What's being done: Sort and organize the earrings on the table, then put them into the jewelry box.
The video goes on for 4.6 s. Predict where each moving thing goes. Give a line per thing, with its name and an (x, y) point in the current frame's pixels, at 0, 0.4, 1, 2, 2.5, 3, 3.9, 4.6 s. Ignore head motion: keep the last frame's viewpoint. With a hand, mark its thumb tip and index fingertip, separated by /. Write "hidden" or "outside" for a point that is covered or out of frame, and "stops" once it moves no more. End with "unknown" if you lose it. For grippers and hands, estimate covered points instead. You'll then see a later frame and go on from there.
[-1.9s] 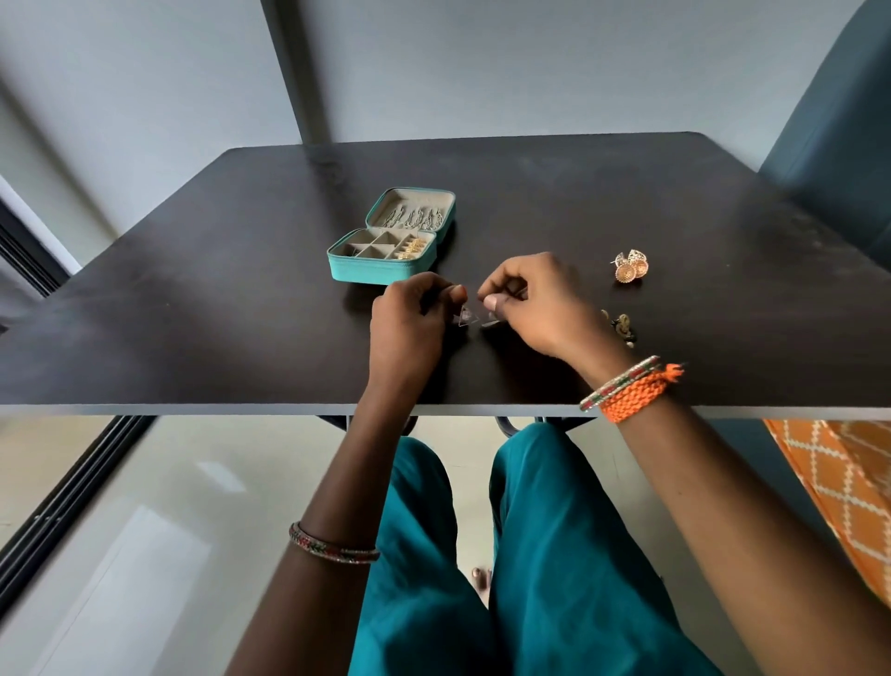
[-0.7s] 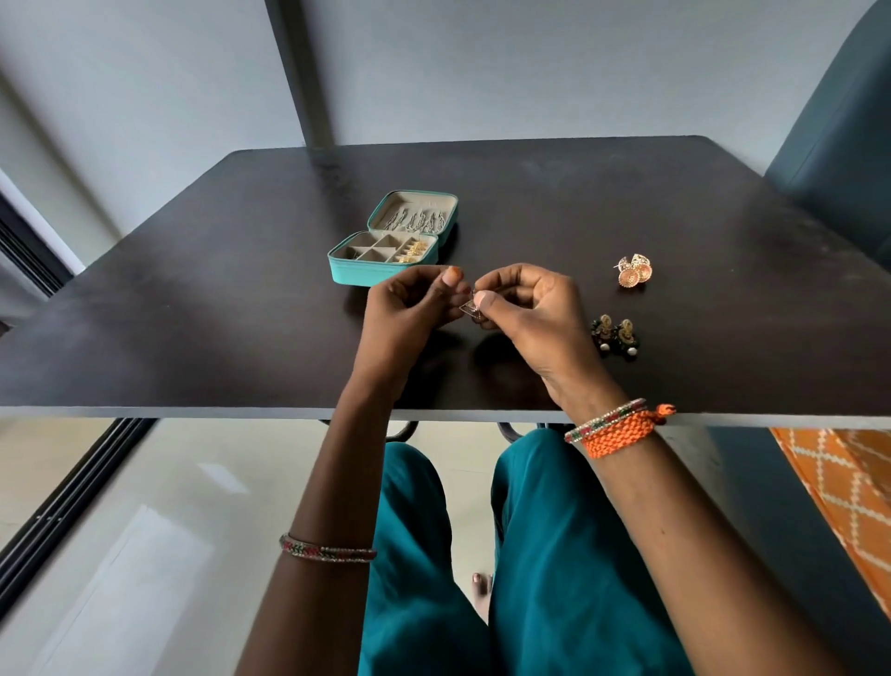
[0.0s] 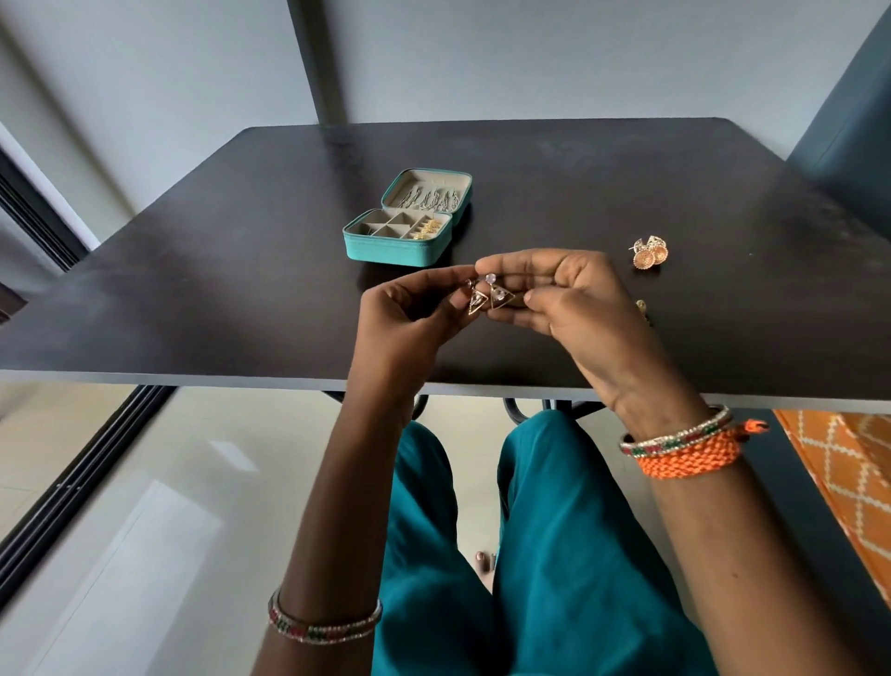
triangular crystal earring: (498, 293) (493, 299) (486, 303) (506, 299) (479, 298) (397, 182) (392, 205) (403, 200)
left hand: (464, 298)/(477, 271) (455, 301)/(471, 265) (480, 304)/(477, 281) (472, 297)/(496, 288) (455, 287)/(467, 277) (352, 181)/(369, 185) (391, 213)/(389, 209) (372, 213)/(386, 208)
right hand: (528, 297)/(477, 267) (523, 297)/(470, 270) (484, 306)/(472, 277) (519, 280)/(488, 276) (481, 285)/(462, 271) (405, 183)/(395, 171) (389, 211)/(391, 200) (403, 192)/(402, 187)

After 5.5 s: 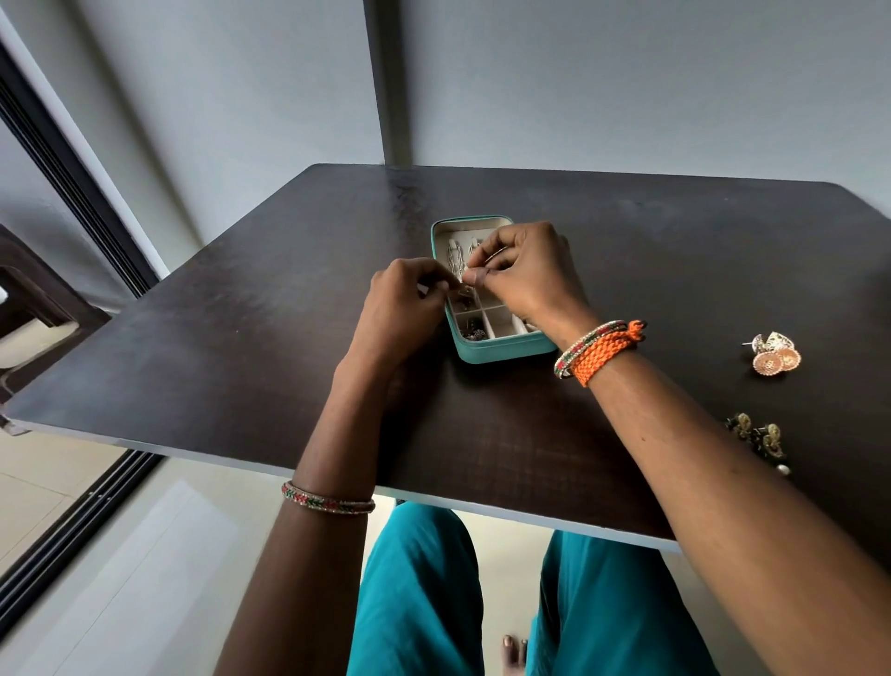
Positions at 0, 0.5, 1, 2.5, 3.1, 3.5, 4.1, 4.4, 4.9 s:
green and gold earring: (739, 426) (739, 426) hidden (778, 407) (675, 451) (663, 456) (683, 481) (684, 478) (654, 465)
green and gold earring: (770, 445) (770, 445) hidden (798, 424) (716, 445) (716, 466) (712, 477) (713, 469) (690, 473)
left hand: (441, 284)/(459, 285) (439, 285)/(459, 284) (450, 278)/(468, 272) (765, 385)/(782, 366) (637, 423)/(685, 403) (640, 443)/(655, 411) (681, 468)/(684, 432) (673, 461)/(679, 424) (649, 463)/(643, 421)
right hand: (461, 277)/(470, 270) (462, 290)/(458, 284) (512, 234)/(513, 236) (794, 389)/(790, 370) (760, 466)/(690, 393) (758, 457)/(702, 415) (731, 466)/(698, 424) (726, 475)/(698, 415) (695, 459)/(676, 420)

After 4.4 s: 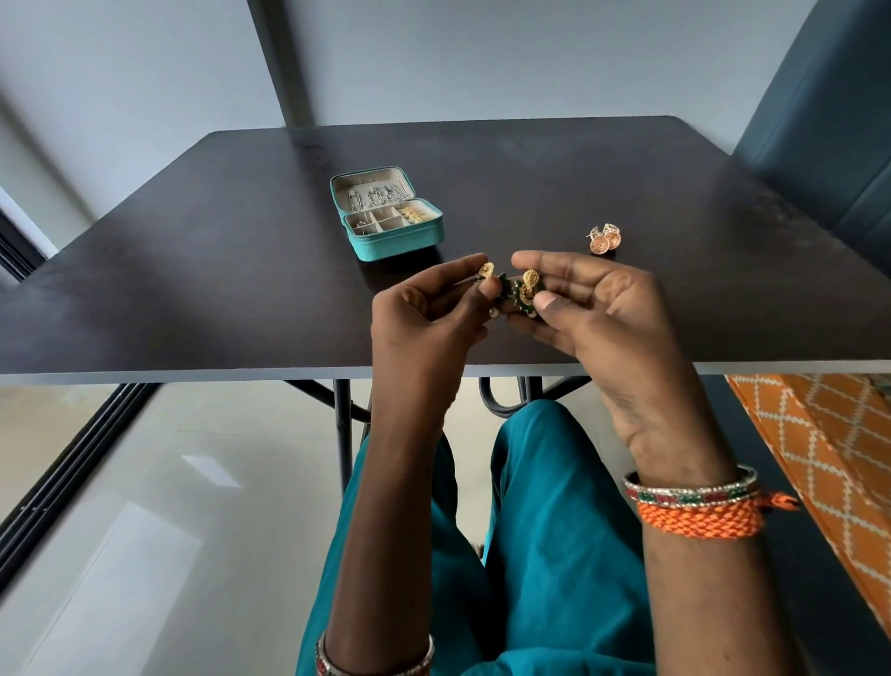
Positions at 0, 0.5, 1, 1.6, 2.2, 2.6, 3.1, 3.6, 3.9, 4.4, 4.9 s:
green and gold earring: (494, 287) (487, 295) (383, 186) (383, 196) (386, 211) (383, 215) stops
green and gold earring: (528, 293) (518, 303) (425, 165) (419, 179) (414, 182) (411, 179) (380, 202) (380, 214) (383, 213) (382, 218) (383, 221)
left hand: (493, 283)/(493, 257) (487, 298)/(484, 273) (383, 187)/(381, 177) (402, 184)/(396, 183) (382, 204)/(380, 204) (384, 218)/(350, 196) (370, 225)/(353, 195) (379, 210)/(352, 194) (376, 213)/(351, 195) (376, 213)/(349, 192) (361, 200)/(339, 175)
right hand: (539, 298)/(514, 257) (521, 293)/(506, 268) (428, 164)/(415, 146) (424, 180)/(416, 168) (420, 181)/(412, 172) (415, 177)/(406, 167) (380, 202)/(381, 193) (378, 217)/(374, 207) (387, 203)/(379, 204) (395, 199)/(378, 204) (407, 161)/(390, 175)

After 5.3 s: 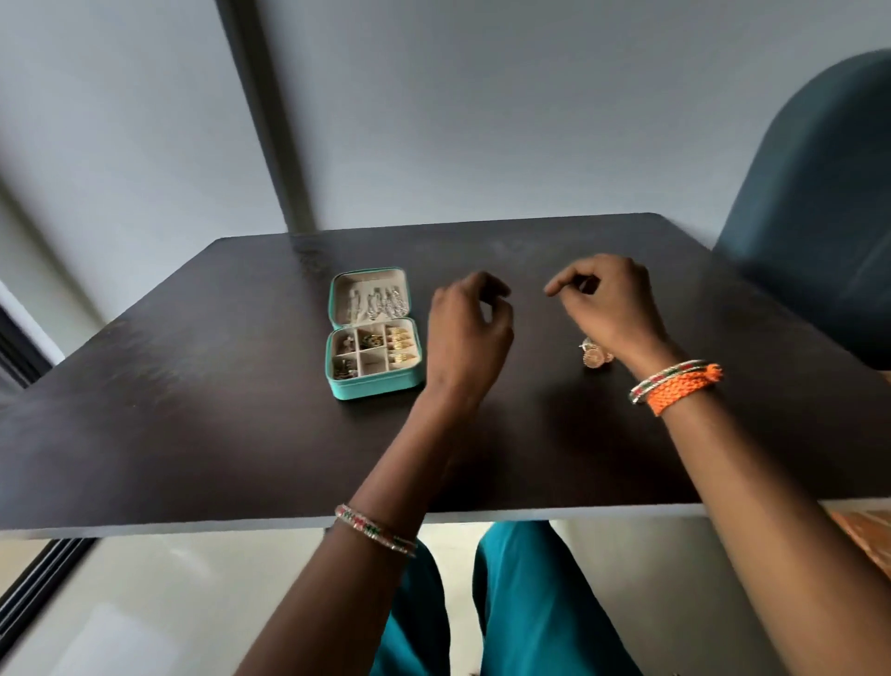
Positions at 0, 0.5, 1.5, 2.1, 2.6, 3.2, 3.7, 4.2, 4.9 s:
rose gold bell earring: (592, 354) (603, 351) (498, 414) (466, 402) (467, 410) hidden hidden (371, 364) (371, 364)
rose gold bell earring: (606, 353) (611, 346) (518, 408) (494, 408) (485, 417) (452, 360) (435, 360) (385, 350) (375, 360)
left hand: (498, 298)/(508, 289) (596, 332)/(578, 345) (483, 384)/(499, 402) (473, 401)/(472, 397) (462, 410)/(472, 402) (370, 332)/(369, 338) (382, 348)/(358, 344) (359, 348)/(346, 344) (326, 342)/(337, 329)
right hand: (566, 286)/(544, 292) (608, 330)/(616, 351) (523, 384)/(512, 396) (499, 405)/(490, 396) (492, 411)/(486, 405) (462, 358)/(455, 350) (442, 351)/(435, 348) (385, 340)/(390, 342) (377, 348)/(376, 349)

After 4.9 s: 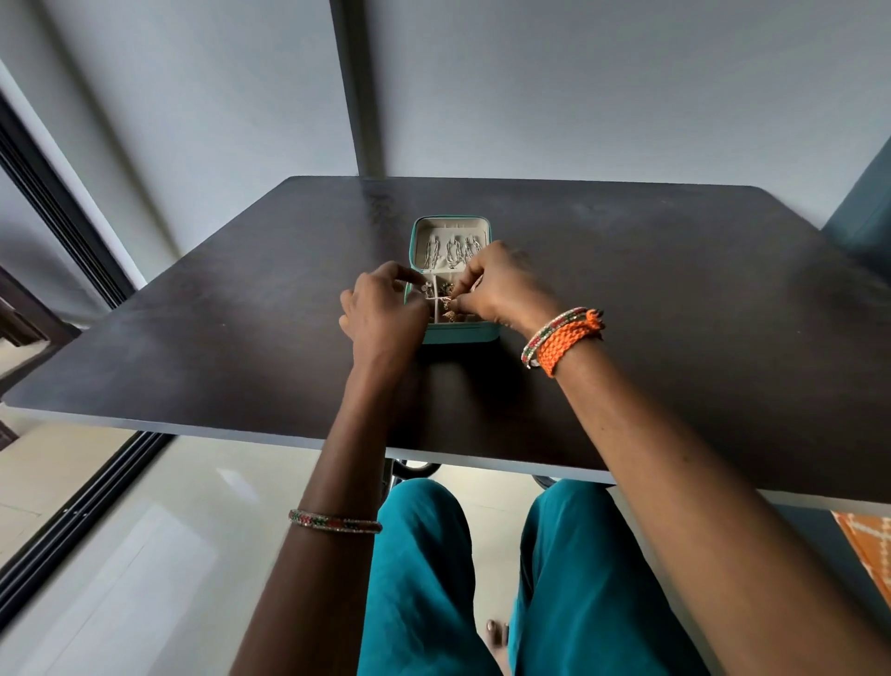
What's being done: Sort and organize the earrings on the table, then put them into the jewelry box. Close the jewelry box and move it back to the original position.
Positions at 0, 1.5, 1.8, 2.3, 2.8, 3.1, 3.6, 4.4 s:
teal jewelry box: (452, 283) (464, 304) stops
left hand: (408, 285)/(419, 272) (402, 286)/(440, 284) (410, 282)/(433, 281) (406, 344)/(405, 346) (482, 335)/(494, 321) (456, 281)/(422, 267) (450, 291)/(414, 267) (444, 288)/(436, 299)
right hand: (456, 297)/(456, 298) (455, 302)/(460, 280) (461, 308)/(464, 277) (458, 312)/(466, 280) (499, 290)/(488, 275) (490, 329)/(518, 323) (535, 279)/(525, 281) (502, 304)/(506, 329)

